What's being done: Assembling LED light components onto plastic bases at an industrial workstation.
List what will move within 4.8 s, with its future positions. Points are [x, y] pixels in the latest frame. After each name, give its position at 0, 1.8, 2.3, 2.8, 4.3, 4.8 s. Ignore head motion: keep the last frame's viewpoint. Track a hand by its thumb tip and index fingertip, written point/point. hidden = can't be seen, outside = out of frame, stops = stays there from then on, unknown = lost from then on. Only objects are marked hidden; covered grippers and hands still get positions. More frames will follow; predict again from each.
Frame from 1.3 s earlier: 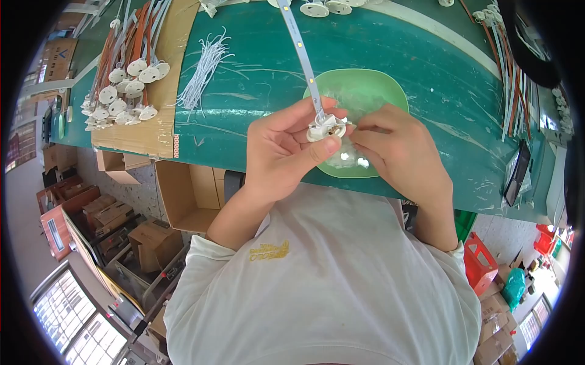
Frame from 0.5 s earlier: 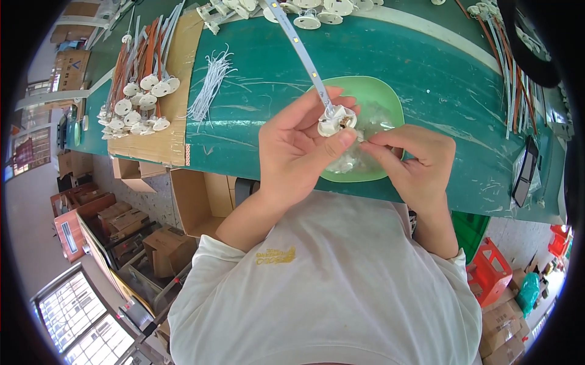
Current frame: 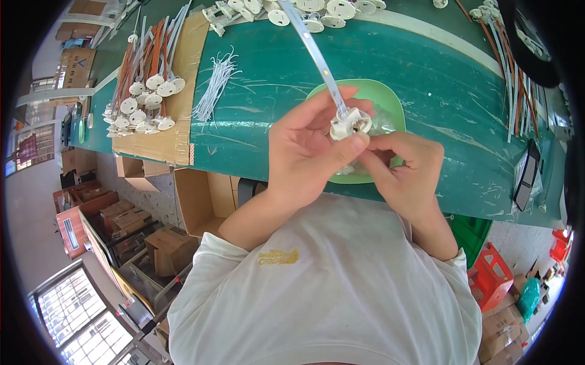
LED strip with round white base: [324, 70] [368, 35] [316, 61] [292, 84] [288, 115] [284, 113]
left hand: [358, 133]/[349, 81] [401, 148]/[377, 76] [386, 146]/[362, 77] [354, 168]/[342, 100] [330, 236]/[317, 147] [332, 214]/[312, 135]
right hand: [363, 149]/[368, 145] [374, 157]/[378, 141] [369, 151]/[373, 142] [373, 156]/[384, 154] [373, 176]/[379, 178] [365, 167]/[371, 169]

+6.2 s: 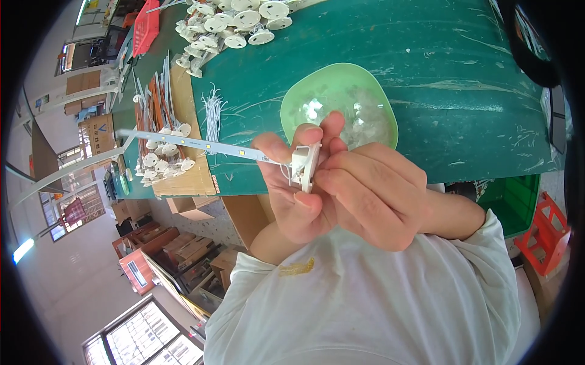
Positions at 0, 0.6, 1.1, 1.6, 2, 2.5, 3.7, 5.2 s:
LED strip with round white base: [229, 150] [254, 92] [338, 99] [331, 102] [332, 102] [329, 105] [340, 68] hidden
left hand: [308, 220]/[269, 156] [354, 161]/[331, 126] [374, 171]/[352, 138] [368, 163]/[344, 136] [365, 165]/[344, 135] [370, 164]/[344, 139] [357, 201]/[343, 177] [150, 163]/[142, 163]
right hand: [330, 162]/[334, 162] [393, 142]/[394, 128] [346, 146]/[342, 110] [339, 151]/[341, 129] [339, 150]/[342, 137] [345, 151]/[344, 138] [486, 43]/[479, 27] [487, 14]/[493, 24]

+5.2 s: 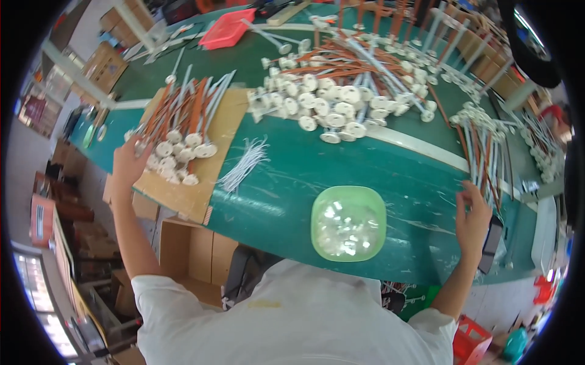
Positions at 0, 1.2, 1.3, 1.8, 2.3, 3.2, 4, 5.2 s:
LED strip with round white base: hidden [427, 179] [420, 183] [410, 188] [406, 186] [377, 183] [374, 195] [371, 194]
left hand: [152, 146]/[142, 138] [386, 236]/[398, 207] [386, 242]/[398, 213] [362, 230]/[365, 205] [349, 215]/[360, 196] [354, 223]/[354, 199] [348, 221]/[358, 207] [319, 201]/[318, 184]
right hand: [466, 187]/[466, 193] [404, 206]/[406, 201] [398, 213]/[399, 206] [394, 217]/[399, 202] [380, 218]/[379, 207] [405, 219]/[412, 216] [373, 237]/[380, 231] [372, 238]/[376, 232]

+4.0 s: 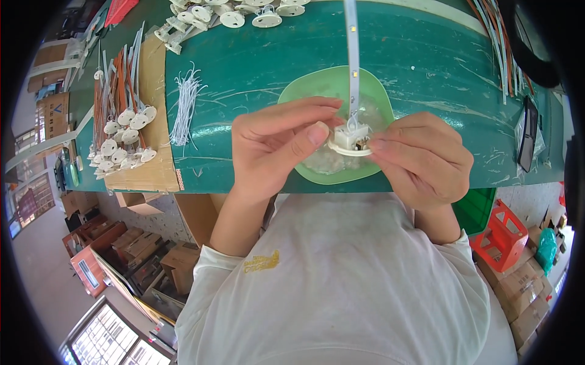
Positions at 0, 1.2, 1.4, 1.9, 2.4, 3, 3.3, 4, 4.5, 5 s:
LED strip with round white base: [354, 78] [349, 77] [335, 81] [348, 95] [329, 89] [326, 92] [330, 86] [353, 69] [351, 78] [323, 84]
left hand: [324, 131]/[332, 104] [275, 114]/[267, 90] [346, 171]/[350, 115] [347, 191]/[358, 141] [350, 164]/[352, 111] [340, 163]/[349, 119] [344, 169]/[356, 125] [348, 158]/[348, 123] [346, 158]/[346, 127] [348, 176]/[347, 122]
right hand: [374, 146]/[381, 138] [373, 145]/[376, 139] [370, 169]/[367, 153] [359, 168]/[359, 154] [365, 143]/[375, 138] [364, 152]/[370, 144] [364, 161]/[377, 156] [358, 153]/[354, 142] [364, 150]/[362, 145] [379, 158]/[389, 143]

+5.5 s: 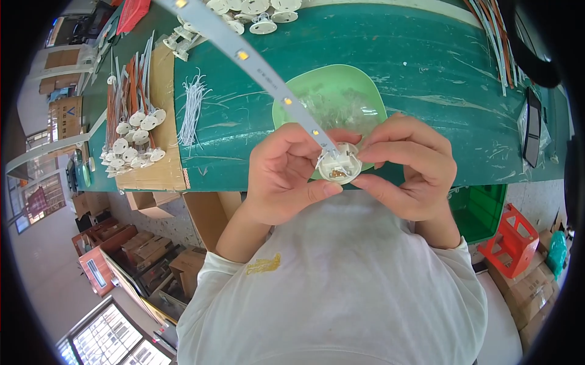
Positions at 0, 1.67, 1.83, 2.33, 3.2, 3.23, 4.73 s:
LED strip with round white base: [277, 89] [319, 107] [319, 80] [401, 79] [205, 161] [193, 164] hidden
left hand: [339, 187]/[335, 134] [318, 186]/[322, 142] [311, 159]/[321, 120] [341, 195]/[347, 161] [230, 216]/[224, 199] [226, 216]/[218, 199] [135, 176]/[129, 177]
right hand: [360, 176]/[366, 153] [423, 133]/[411, 128] [483, 107]/[477, 93] [410, 113]/[401, 79] [183, 20]/[176, 0] [142, 26]/[141, 12] unknown

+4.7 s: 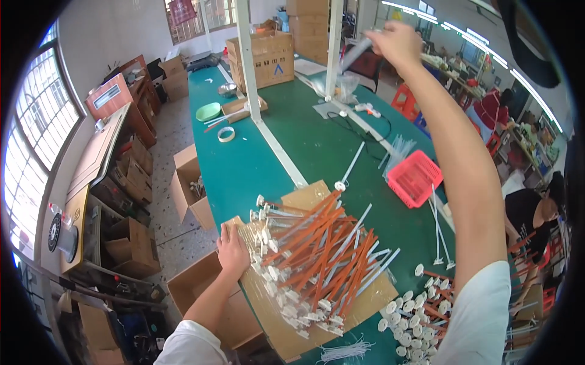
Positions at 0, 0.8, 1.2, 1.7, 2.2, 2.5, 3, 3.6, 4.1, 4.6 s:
LED strip with round white base: hidden hidden hidden hidden hidden [489, 339] outside outside outside outside
left hand: [241, 238]/[236, 226] [243, 229]/[236, 215] [301, 297]/[298, 287] [414, 362]/[410, 361] [410, 364]/[407, 364] [412, 364]/[410, 364] outside outside outside outside
right hand: [376, 31]/[384, 32] [429, 347]/[431, 343] outside outside [470, 334]/[472, 329] [475, 348]/[477, 346] outside outside outside outside

